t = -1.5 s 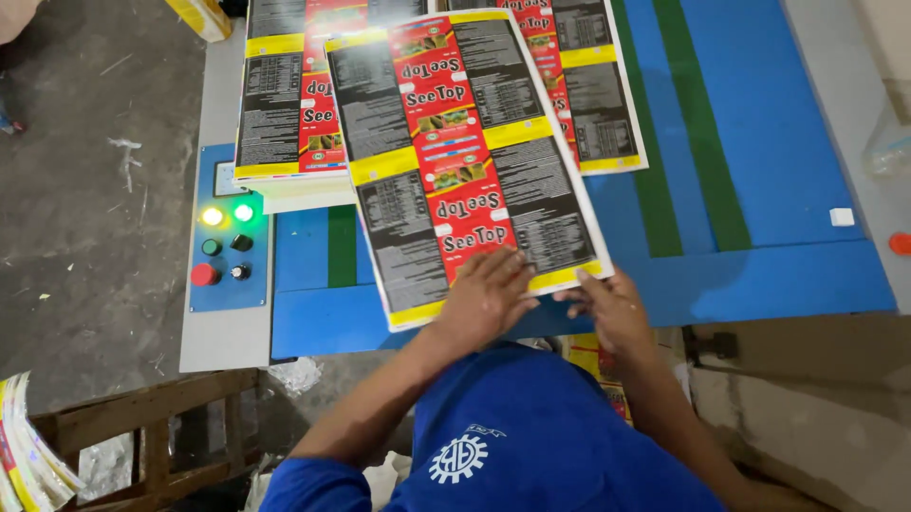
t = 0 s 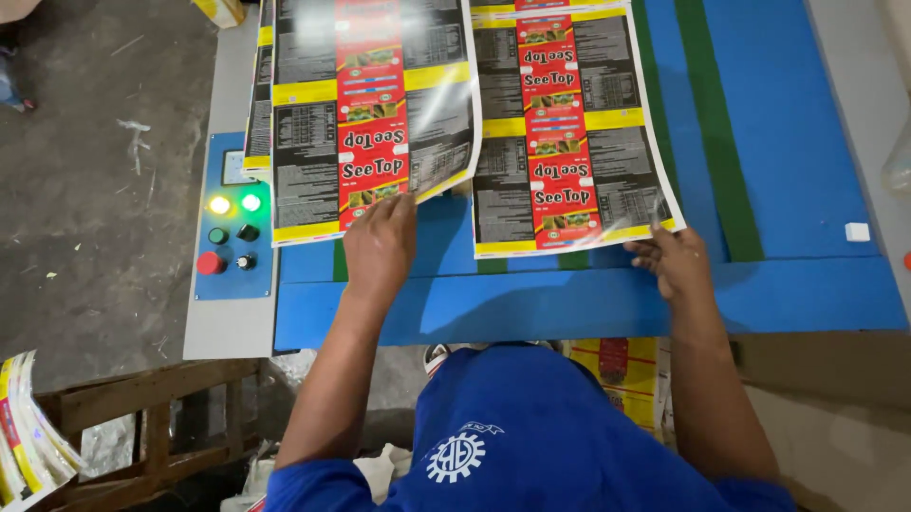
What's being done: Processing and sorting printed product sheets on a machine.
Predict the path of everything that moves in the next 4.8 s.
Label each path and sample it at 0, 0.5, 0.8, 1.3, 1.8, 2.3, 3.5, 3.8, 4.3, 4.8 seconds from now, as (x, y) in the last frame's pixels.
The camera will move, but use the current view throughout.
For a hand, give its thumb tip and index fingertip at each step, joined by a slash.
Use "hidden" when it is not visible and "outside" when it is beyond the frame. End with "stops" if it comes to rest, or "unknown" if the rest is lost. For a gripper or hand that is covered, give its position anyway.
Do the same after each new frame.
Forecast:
printed SeeTop label sheet: (558, 125) (589, 61) (589, 61) (589, 61) (589, 61) hidden hidden hidden hidden hidden
printed SeeTop label sheet: (370, 92) (454, 151) (496, 166) (586, 190) (565, 162) (544, 17) (544, 17) (544, 17) (544, 17) hidden
printed SeeTop label sheet: hidden (309, 56) (309, 56) (347, 50) (369, 81) (393, 138) (581, 200) (566, 180) (543, 27) (543, 27)
printed SeeTop label sheet: hidden hidden hidden hidden hidden (270, 78) (347, 56) (357, 68) (389, 113) (470, 157)
left hand: (409, 207)/(407, 196) (516, 299)/(523, 275) (462, 225)/(458, 199) (384, 165)/(383, 151) (415, 195)/(409, 193) (465, 268)/(465, 247) (382, 159)/(380, 162) (391, 172)/(387, 178) (440, 256)/(442, 240) (512, 281)/(518, 265)
right hand: (654, 221)/(649, 223) (565, 288)/(557, 269) (625, 286)/(621, 274) (695, 328)/(692, 315) (663, 283)/(661, 277) (622, 270)/(626, 251) (699, 334)/(702, 306) (675, 302)/(680, 275) (658, 255)/(680, 240) (586, 284)/(578, 272)

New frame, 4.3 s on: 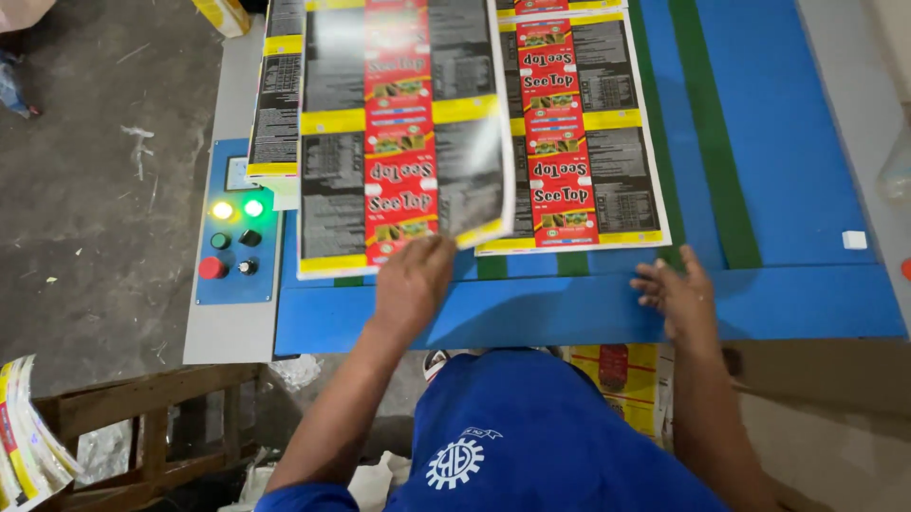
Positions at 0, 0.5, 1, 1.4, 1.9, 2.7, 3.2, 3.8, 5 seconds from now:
printed SeeTop label sheet: (401, 121) (482, 166) (581, 194) (585, 203) (570, 154) (557, 71) (557, 71) (557, 71) hidden
printed SeeTop label sheet: (278, 78) (278, 78) (278, 78) (375, 43) (388, 102) (478, 188) (593, 205) (572, 184) (561, 33)
printed SeeTop label sheet: hidden hidden hidden hidden hidden (335, 67) (335, 67) (381, 90) (540, 187)
left hand: (446, 261)/(448, 245) (517, 287)/(523, 271) (423, 198)/(392, 153) (376, 148)/(377, 146) (415, 217)/(413, 219) (511, 278)/(503, 261) (413, 190)/(397, 160) (417, 203)/(412, 208) (422, 185)/(426, 169)
right hand: (663, 263)/(684, 248) (591, 290)/(582, 278) (683, 331)/(681, 319) (684, 337)/(682, 325) (659, 254)/(653, 250) (607, 294)/(602, 282) (704, 334)/(705, 315) (667, 296)/(664, 289) (661, 313)/(657, 305)

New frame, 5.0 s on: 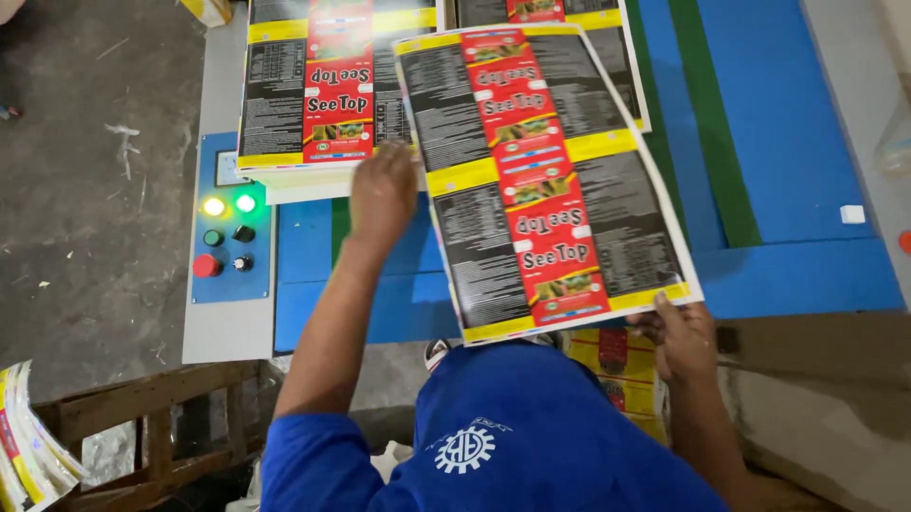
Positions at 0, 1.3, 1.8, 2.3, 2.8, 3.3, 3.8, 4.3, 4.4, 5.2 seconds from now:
printed SeeTop label sheet: (535, 171) (545, 10) (545, 10) (545, 10) (545, 10) (545, 10) hidden hidden hidden hidden
printed SeeTop label sheet: (336, 46) (373, 102) (467, 164) (581, 182) (574, 196) (558, 129) outside stops
printed SeeTop label sheet: hidden hidden (294, 57) (294, 57) (349, 67) (363, 95) (425, 142) (542, 138) (563, 141) (574, 162)
printed SeeTop label sheet: hidden hidden hidden hidden hidden hidden outside outside outside (356, 52)
left hand: (413, 174)/(418, 158) (418, 229)/(418, 214) (541, 306)/(542, 277) (426, 183)/(392, 134) (389, 166)/(392, 159) (416, 215)/(414, 200) (526, 295)/(532, 265) (430, 149)/(426, 123) (435, 149)/(411, 109) (388, 161)/(387, 161)
right hand: (658, 296)/(655, 288) (645, 246)/(645, 227) (589, 280)/(579, 272) (686, 315)/(686, 293) (682, 319)/(681, 297) (662, 234)/(658, 222) (548, 286)/(543, 274) (665, 281)/(663, 272) (681, 285)/(682, 276) (667, 279)/(661, 276)

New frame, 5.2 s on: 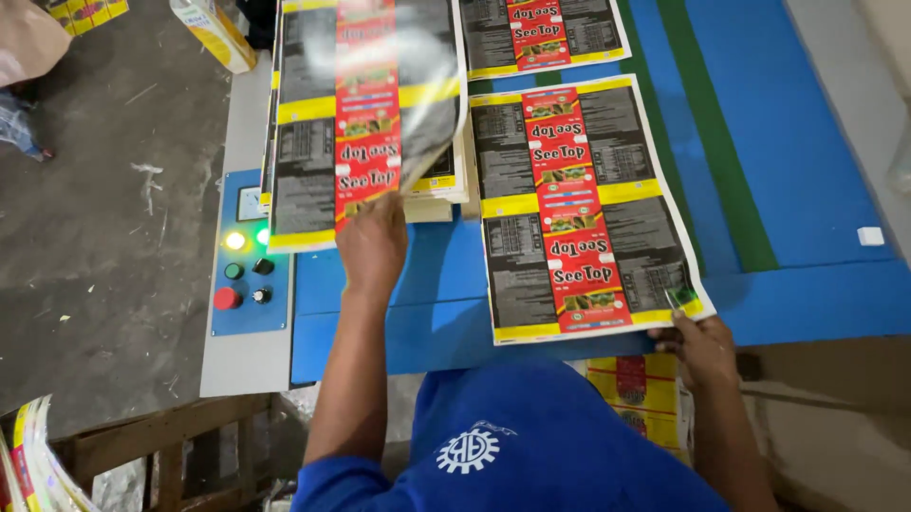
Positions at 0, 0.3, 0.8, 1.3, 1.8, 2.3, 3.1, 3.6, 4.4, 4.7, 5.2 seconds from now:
printed SeeTop label sheet: (575, 203) (569, 165) outside outside outside outside outside hidden hidden hidden hidden
printed SeeTop label sheet: (367, 107) (373, 132) (429, 145) (520, 159) (583, 193) (565, 168) (535, 10) (535, 10) (535, 10) (535, 10) hidden
printed SeeTop label sheet: hidden (312, 36) (312, 36) (312, 36) (344, 67) (371, 92) (469, 139) (575, 166) (568, 175) (557, 126) (542, 29)
printed SeeTop label sheet: hidden hidden hidden hidden hidden hidden (336, 56) (336, 56) (386, 83) (388, 83) (456, 134)
left hand: (397, 201)/(396, 200) (405, 223)/(404, 221) (506, 273)/(506, 252) (415, 200)/(416, 178) (384, 191)/(381, 184) (408, 205)/(404, 204) (534, 282)/(536, 255) (423, 214)/(389, 171) (425, 215)/(422, 212) (433, 216)/(430, 208) (528, 292)/(533, 268)
right hand: (676, 312)/(671, 309) (656, 246)/(651, 242) (553, 282)/(548, 262) (627, 280)/(626, 273) (677, 316)/(673, 306) (647, 282)/(643, 279) (555, 273)/(545, 261) (659, 303)/(653, 292) (641, 295)/(635, 289) (623, 229)/(618, 224) (564, 291)/(552, 274)

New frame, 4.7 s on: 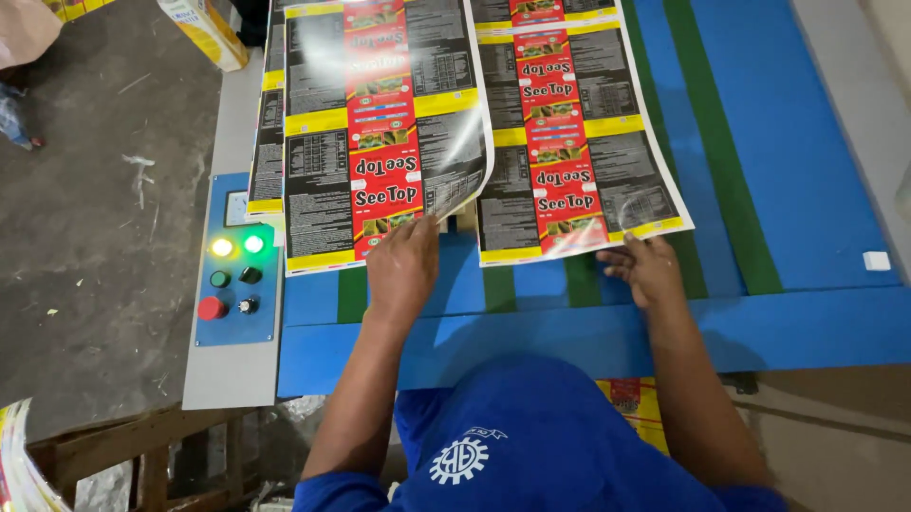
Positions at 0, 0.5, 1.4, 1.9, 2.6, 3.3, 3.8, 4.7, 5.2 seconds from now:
printed SeeTop label sheet: (562, 134) (549, 37) (549, 37) (549, 37) hidden hidden hidden hidden hidden
printed SeeTop label sheet: (382, 117) (457, 167) (580, 200) (572, 168) (588, 42) (588, 42) (588, 42) hidden hidden
printed SeeTop label sheet: hidden (305, 86) (352, 76) (375, 103) (448, 159) (598, 193) (587, 195) (557, 35) (557, 35)
printed SeeTop label sheet: hidden hidden hidden hidden (296, 82) (296, 82) (371, 90) (484, 161) (585, 188)
left hand: (433, 228)/(430, 220) (530, 306)/(535, 281) (396, 202)/(396, 189) (422, 218)/(419, 208) (537, 301)/(541, 280) (438, 229)/(407, 184) (411, 196)/(409, 196) (560, 317)/(558, 289) (433, 219)/(406, 175)
right hand: (629, 238)/(623, 232) (567, 304)/(555, 285) (688, 332)/(677, 322) (672, 282)/(666, 279) (563, 296)/(554, 280) (694, 330)/(688, 320) (672, 320)/(666, 314) (574, 299)/(564, 289) (693, 321)/(689, 310)

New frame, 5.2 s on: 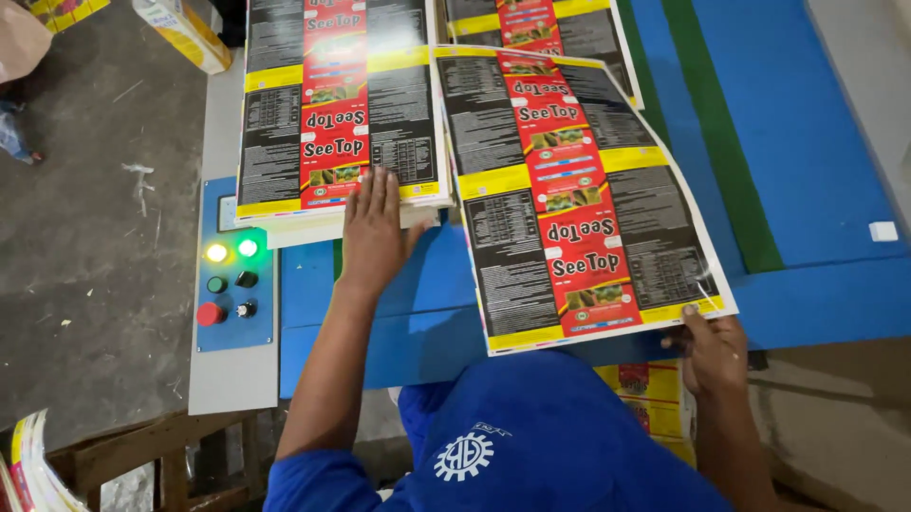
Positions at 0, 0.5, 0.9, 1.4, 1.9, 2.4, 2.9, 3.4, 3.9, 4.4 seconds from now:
printed SeeTop label sheet: (572, 179) (579, 197) (561, 149) (536, 23) (536, 23) (536, 23) (536, 23) hidden hidden hidden
printed SeeTop label sheet: (336, 74) (339, 76) (367, 119) (412, 151) (516, 172) (589, 191) (563, 161) (532, 76) stops
printed SeeTop label sheet: hidden hidden hidden (278, 87) (278, 87) (339, 78) (360, 107) (396, 144) (504, 167) (586, 181)
left hand: (422, 217)/(392, 174) (379, 184)/(377, 191) (424, 224)/(420, 224) (502, 286)/(505, 270) (442, 219)/(439, 202) (403, 209)/(389, 183) (414, 220)/(414, 217) (482, 277)/(479, 260) (484, 239)/(475, 231) (411, 217)/(392, 182)
right hand: (689, 307)/(686, 297) (687, 315)/(678, 308) (656, 245)/(650, 243) (585, 285)/(579, 263) (645, 294)/(641, 290) (702, 317)/(695, 307) (668, 264)/(659, 265) (614, 269)/(617, 245) (637, 284)/(632, 274) (699, 315)/(693, 304)

